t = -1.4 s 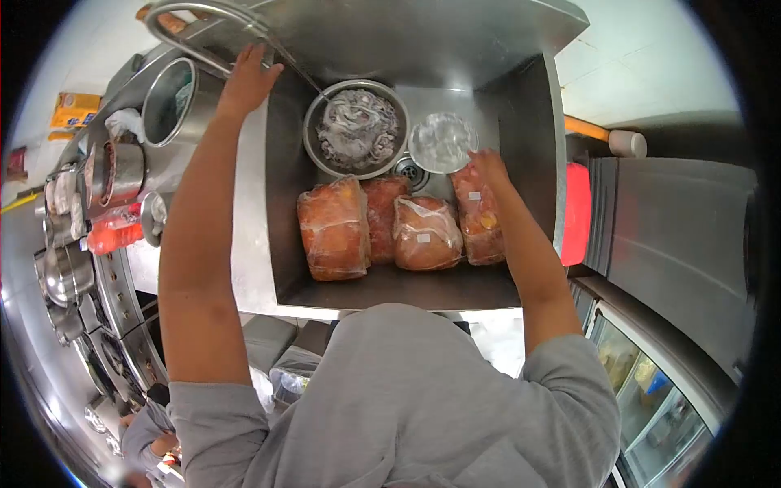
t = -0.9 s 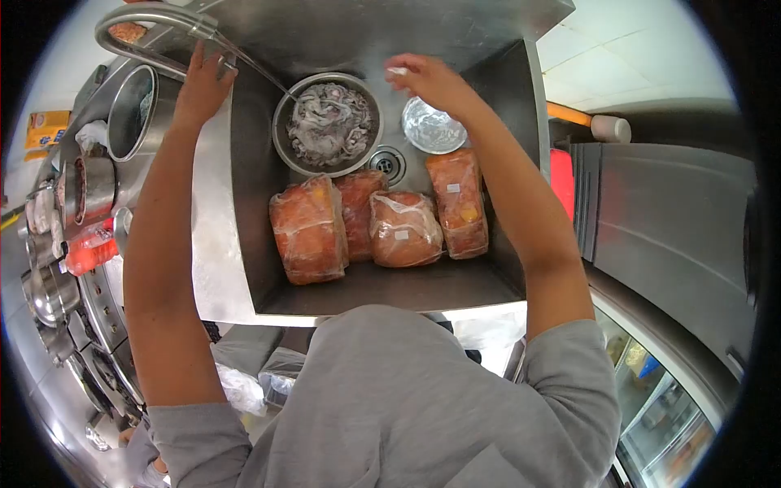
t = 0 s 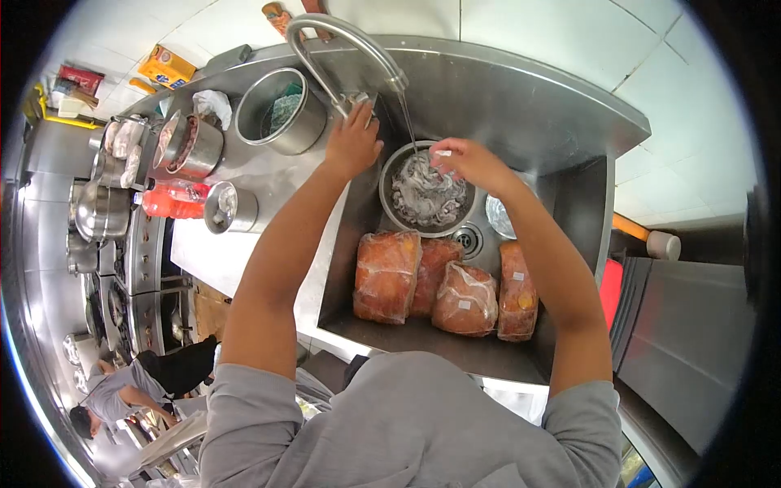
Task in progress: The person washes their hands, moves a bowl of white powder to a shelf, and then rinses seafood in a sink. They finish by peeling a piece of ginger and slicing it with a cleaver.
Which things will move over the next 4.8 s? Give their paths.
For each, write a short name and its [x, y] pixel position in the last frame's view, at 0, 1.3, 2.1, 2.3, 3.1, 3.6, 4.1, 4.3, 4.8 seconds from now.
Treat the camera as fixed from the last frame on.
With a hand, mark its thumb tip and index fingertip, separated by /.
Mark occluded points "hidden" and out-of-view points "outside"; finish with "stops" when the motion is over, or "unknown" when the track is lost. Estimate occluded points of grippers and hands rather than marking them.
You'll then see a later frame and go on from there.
small steel bowl: [502, 215] [512, 208] [507, 196] [507, 197] [451, 174] [442, 175] [434, 176] [434, 179] [485, 224]
small metal faucet handle: [443, 152] [437, 137] hidden hidden [364, 103] [363, 98] stops
left hand: [377, 138]/[370, 115] [426, 115]/[428, 126] [409, 132]/[414, 139] [398, 140]/[394, 134] [383, 138]/[378, 119] [383, 127]/[380, 121] [364, 105]/[365, 101] [361, 99]/[361, 96] [362, 166]/[357, 144]
right hand: [437, 157]/[431, 154] [528, 201]/[535, 205] [523, 212]/[522, 214] [524, 208]/[526, 209] [485, 193]/[484, 195] [475, 196]/[474, 196] [468, 195]/[465, 197] [467, 198]/[465, 199] [513, 227]/[519, 227]

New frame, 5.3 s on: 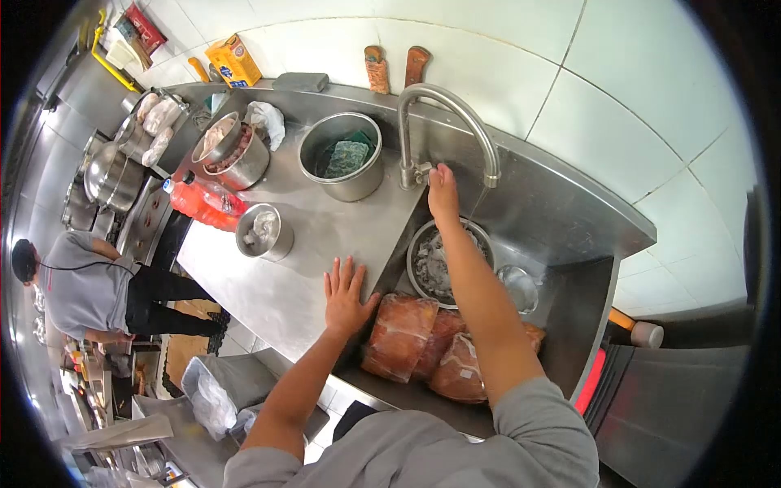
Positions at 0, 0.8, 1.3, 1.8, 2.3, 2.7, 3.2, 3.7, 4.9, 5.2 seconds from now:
small metal faucet handle: [430, 172] [432, 194] hidden hidden hidden hidden hidden hidden hidden hidden
scrap of cream-colored latex: [423, 169] [423, 169] [422, 171] [442, 171] [415, 234] [416, 259] [422, 263] [420, 266] [425, 167] hidden
left hand: [375, 296]/[362, 266] [375, 294]/[364, 267] [374, 295]/[363, 268] [371, 296]/[363, 271] [399, 232]/[403, 222] [411, 248]/[412, 250] [408, 255]/[411, 256] [411, 263]/[415, 264] [415, 188]/[417, 178] [428, 181]/[436, 162]
right hand: [430, 173]/[434, 171] [435, 184]/[432, 186] [427, 176]/[430, 170] [447, 171]/[446, 170] [425, 230]/[422, 228] [432, 253]/[428, 252] [427, 269]/[429, 266] [428, 270]/[429, 266] [431, 169]/[429, 169] [444, 168]/[432, 173]

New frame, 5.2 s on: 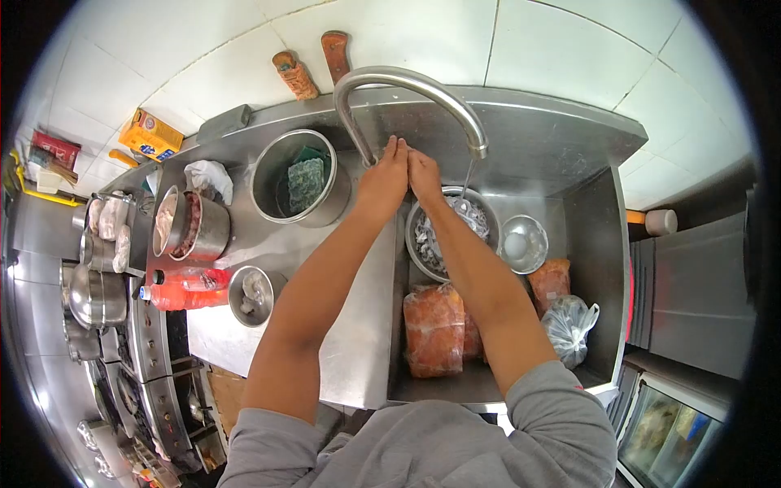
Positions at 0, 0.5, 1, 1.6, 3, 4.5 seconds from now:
small metal faucet handle: hidden [424, 160] [400, 149] [389, 161] hidden [396, 157]
left hand: [399, 170]/[399, 146] [401, 163]/[395, 161] [391, 168]/[391, 158] [371, 213]/[367, 196] [376, 229]/[369, 210] [370, 223]/[368, 209]
right hand: [410, 149]/[400, 159] [418, 158]/[419, 149] [401, 154]/[399, 140] [394, 152]/[391, 146] [363, 167]/[391, 144] [365, 168]/[396, 152]

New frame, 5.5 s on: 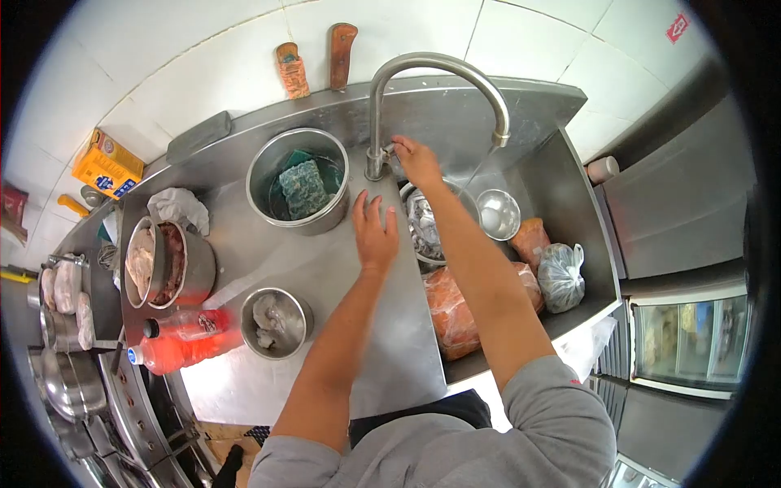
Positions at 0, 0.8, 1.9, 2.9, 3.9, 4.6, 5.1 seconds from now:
cleaver with wooden handle: [342, 56] [338, 41] outside [488, 188] [488, 224] [451, 189] [463, 188]
curved steel faucet spout: [439, 61] [439, 61] [439, 61] [445, 77] [434, 89] stops
left hand: [391, 211]/[379, 199] [392, 209]/[379, 195] [409, 174]/[404, 175] [428, 155]/[420, 144] [408, 154]/[399, 151] [404, 162]/[390, 154] [403, 163]/[391, 154]
right hand: [399, 146]/[399, 137] [371, 68]/[353, 63] outside [525, 246]/[515, 223] [512, 287]/[509, 261] [477, 249]/[472, 229] [481, 246]/[472, 230]

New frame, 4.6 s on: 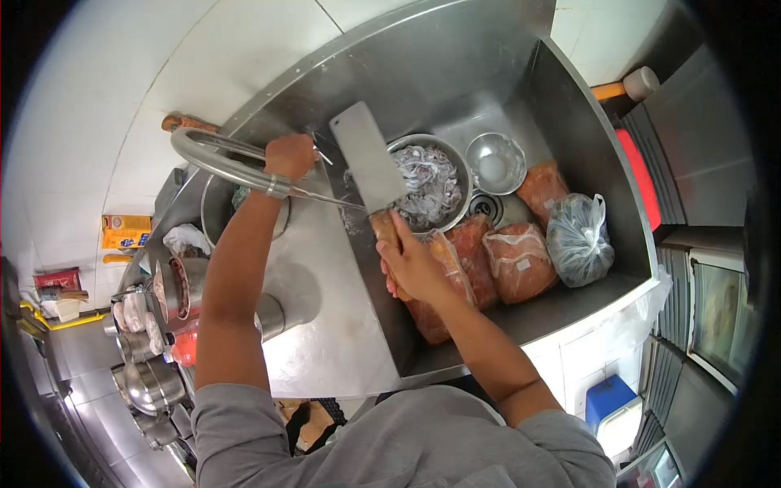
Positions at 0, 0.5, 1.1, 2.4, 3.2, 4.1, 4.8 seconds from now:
cleaver with wooden handle: [371, 168] [389, 163] [362, 183] [364, 169] [387, 158] [444, 164] [495, 207]
left hand: [317, 156]/[303, 152] [316, 157]/[303, 152] [313, 157]/[304, 150] [313, 158]/[306, 145] [313, 158]/[303, 149] [308, 159]/[299, 151] [326, 193]/[321, 164]
right hand: [382, 246]/[392, 215] [385, 242]/[395, 215] [376, 253]/[383, 223] [385, 245]/[393, 212] [393, 236]/[404, 208] [456, 241]/[463, 212] [517, 258]/[525, 248]

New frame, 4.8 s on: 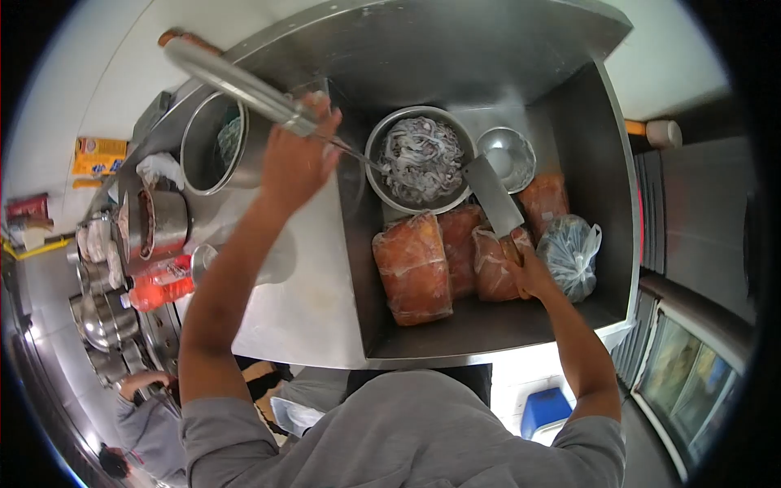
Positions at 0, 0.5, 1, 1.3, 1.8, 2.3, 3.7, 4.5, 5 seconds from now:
cleaver with wooden handle: [495, 205] [475, 221] [475, 221] [475, 221] [475, 221] [475, 221] [475, 221] [475, 221] [510, 204]
curved steel faucet spout: [210, 68] [210, 68] [210, 68] [210, 68] [210, 68] [185, 53] [201, 64] stops
small metal faucet handle: hidden hidden hidden hidden hidden [357, 119] [321, 97] [333, 106] [332, 106]
large steel bowl of squid: [421, 160] [421, 160] [451, 168] [464, 153] [471, 155] stops
left hand: [332, 151]/[336, 118] [330, 244]/[302, 218] stops
right hand: [507, 263]/[516, 255] [398, 140]/[395, 136] [412, 135]/[409, 132] [403, 128]/[408, 123] [390, 138]/[396, 130] [358, 109]/[356, 93] [328, 98]/[328, 90] [487, 235]/[493, 229] [492, 249]/[494, 243]

